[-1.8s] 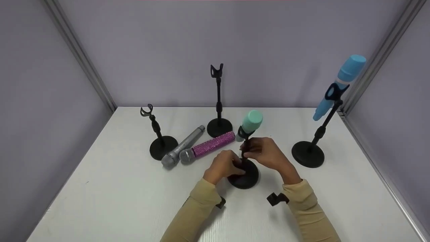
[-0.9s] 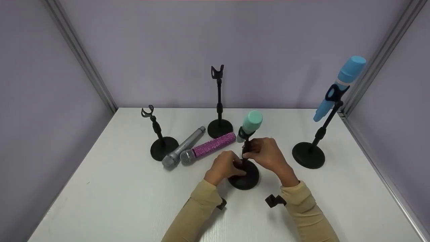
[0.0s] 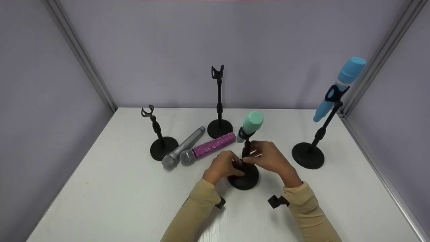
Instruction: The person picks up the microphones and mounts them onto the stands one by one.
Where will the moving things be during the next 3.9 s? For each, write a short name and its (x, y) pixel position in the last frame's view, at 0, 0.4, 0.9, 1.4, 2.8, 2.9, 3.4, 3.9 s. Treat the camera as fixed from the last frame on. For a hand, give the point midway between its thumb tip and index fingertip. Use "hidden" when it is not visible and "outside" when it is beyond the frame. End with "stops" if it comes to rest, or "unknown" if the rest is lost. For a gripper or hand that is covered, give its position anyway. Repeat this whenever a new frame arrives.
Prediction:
black stand with mint-green microphone: (247, 148) (247, 148) (247, 148) (247, 148) (250, 146) (251, 145) (256, 143) (260, 139)
left hand: (241, 170) (238, 170) (235, 170) (235, 170) (239, 168) (239, 167) (243, 163) (247, 160)
right hand: (243, 154) (248, 160) (249, 169) (249, 170) (252, 166) (252, 166) (258, 161) (262, 158)

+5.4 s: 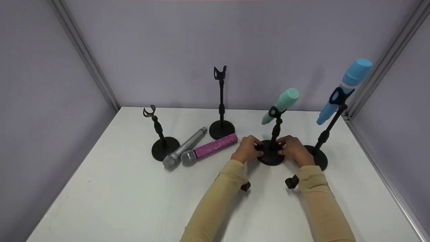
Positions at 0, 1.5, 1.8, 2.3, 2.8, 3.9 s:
left hand: (262, 149) (267, 149) (265, 150) (238, 156) (220, 156) (202, 151)
right hand: (277, 147) (281, 142) (280, 143) (273, 151) (254, 146) (229, 142)

